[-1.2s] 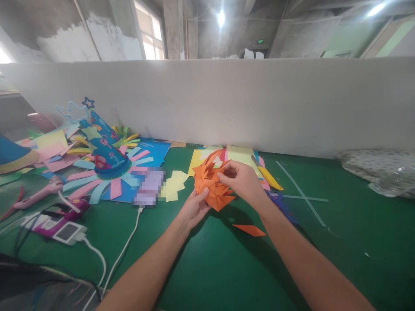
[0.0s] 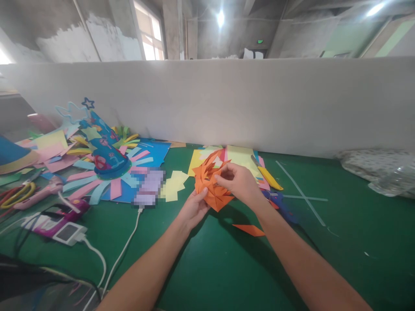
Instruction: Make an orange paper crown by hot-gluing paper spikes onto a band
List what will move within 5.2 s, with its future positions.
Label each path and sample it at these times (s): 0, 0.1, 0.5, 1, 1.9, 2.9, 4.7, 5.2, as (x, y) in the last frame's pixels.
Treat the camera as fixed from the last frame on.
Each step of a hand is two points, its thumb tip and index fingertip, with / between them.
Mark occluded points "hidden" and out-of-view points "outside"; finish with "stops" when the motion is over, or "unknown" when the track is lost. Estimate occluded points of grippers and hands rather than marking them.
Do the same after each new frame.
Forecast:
blue hot glue gun: (277, 201) (277, 201) (277, 201) (277, 201) (277, 201) (277, 201) (276, 201) (283, 194)
right hand: (217, 177)/(221, 179) (216, 177)/(221, 180) (214, 179)/(218, 180) (211, 182)/(214, 180) (211, 184)/(211, 183) (210, 181)/(210, 175) (279, 210)/(281, 209) (280, 207)/(279, 202)

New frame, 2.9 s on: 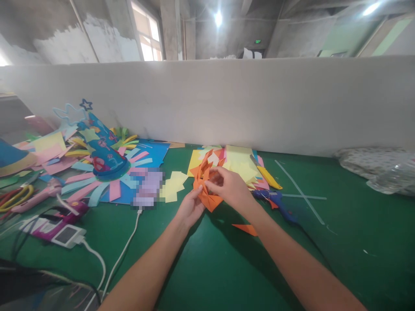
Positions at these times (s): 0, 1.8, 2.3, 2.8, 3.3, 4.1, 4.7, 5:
orange paper spike: (246, 229) (246, 229) (256, 231) (240, 228) (228, 211) (222, 204) stops
blue hot glue gun: (274, 200) (274, 201) (281, 193) (277, 193) (300, 187) (263, 209) stops
right hand: (209, 181)/(209, 175) (278, 209)/(280, 208) (279, 206)/(278, 201) (274, 206)/(281, 206) (295, 190)/(287, 195) (259, 217)/(256, 216) stops

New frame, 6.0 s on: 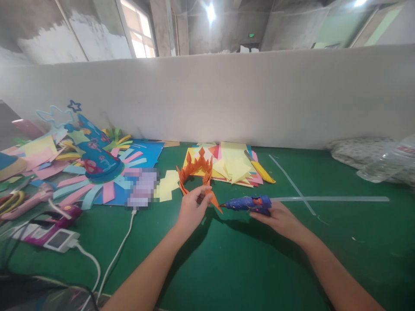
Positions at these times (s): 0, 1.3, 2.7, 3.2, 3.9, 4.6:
orange paper crown: (196, 174) (196, 174) (196, 174) (189, 178) (194, 179) (206, 175)
orange paper spike: (213, 200) (211, 195) (187, 178) (192, 208) (206, 200) (210, 210)
blue hot glue gun: (252, 205) (253, 205) (262, 194) stops
left hand: (210, 194)/(212, 190) (206, 191)/(207, 185) (185, 181)/(184, 176) (157, 172)/(165, 174) (186, 197)/(178, 181) (192, 196)/(187, 182)
right hand: (250, 213)/(252, 216) (252, 212)/(260, 220) (200, 175)/(198, 170) (193, 194)/(195, 200) (205, 191)/(204, 195) (209, 199)/(211, 206)

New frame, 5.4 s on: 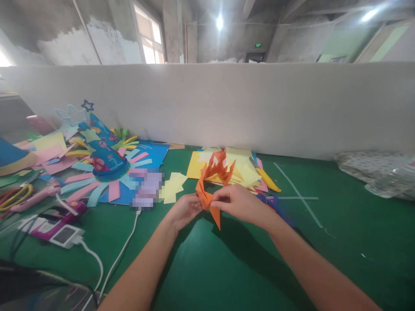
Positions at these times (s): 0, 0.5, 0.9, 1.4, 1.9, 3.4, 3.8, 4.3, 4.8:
orange paper crown: (213, 181) (211, 178) (210, 180) (208, 181) stops
orange paper spike: (216, 214) (220, 208) (226, 170) (219, 172) (217, 172) hidden hidden hidden hidden
left hand: (203, 200)/(204, 193) (211, 194)/(208, 182) (208, 190)/(201, 180) (208, 190)/(199, 181) (207, 190)/(199, 181) (207, 190)/(200, 181) (208, 190)/(200, 178) (187, 181)/(194, 182) (191, 181)/(197, 179)
right hand: (215, 203)/(216, 211) (222, 194)/(219, 198) (233, 161)/(234, 164) (220, 168)/(222, 173) (219, 171)/(220, 173) (214, 184)/(213, 167) (214, 185)/(212, 165) (216, 189)/(211, 169) (218, 189)/(215, 169)

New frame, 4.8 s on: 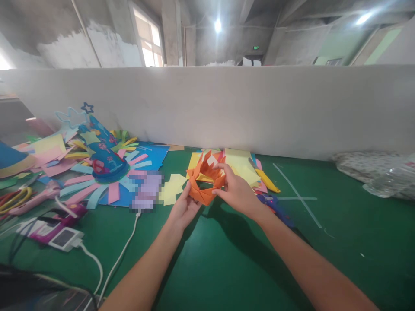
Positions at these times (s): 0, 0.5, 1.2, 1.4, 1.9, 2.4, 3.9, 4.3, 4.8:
orange paper crown: (206, 181) (205, 180) (204, 161) (205, 161) (204, 157) (207, 159) (196, 160) stops
orange paper sheet: hidden hidden hidden hidden hidden hidden (218, 158) (219, 153) (219, 198)
left hand: (190, 182)/(197, 180) (186, 181)/(195, 179) (196, 184)/(196, 181) (197, 185)/(195, 181) (201, 176)/(199, 172) (193, 171)/(194, 155) (196, 188)/(193, 175) (204, 194)/(201, 184) (208, 183)/(216, 186)
right hand: (217, 190)/(214, 170) (215, 187)/(212, 169) (212, 164)/(204, 153) (213, 164)/(208, 152) (210, 161)/(204, 150) (218, 169)/(210, 154) (212, 154)/(210, 152) (221, 138)/(219, 140) (229, 217)/(217, 218)

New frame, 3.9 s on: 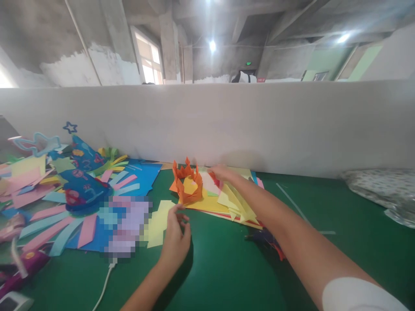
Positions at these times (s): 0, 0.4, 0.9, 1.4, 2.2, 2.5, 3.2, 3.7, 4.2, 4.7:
orange paper sheet: (214, 178) (215, 173) (214, 244) (208, 257) (213, 243) (214, 241) (213, 243) (202, 248) stops
left hand: (187, 223)/(183, 206) (196, 230)/(193, 216) (199, 222)/(210, 222) (202, 237)/(203, 228) (206, 247)/(204, 230) (213, 257)/(205, 235) (214, 258)/(203, 236) (200, 262)/(194, 227) (188, 267)/(187, 261) (190, 263)/(198, 259)
right hand: (207, 174)/(206, 171) (216, 157)/(215, 158) (226, 279)/(210, 280) (235, 260)/(224, 265) (228, 261)/(237, 266) (228, 258)/(235, 262) (226, 259)/(239, 254) (219, 280)/(208, 271) (215, 291)/(202, 273) (212, 292)/(200, 278)

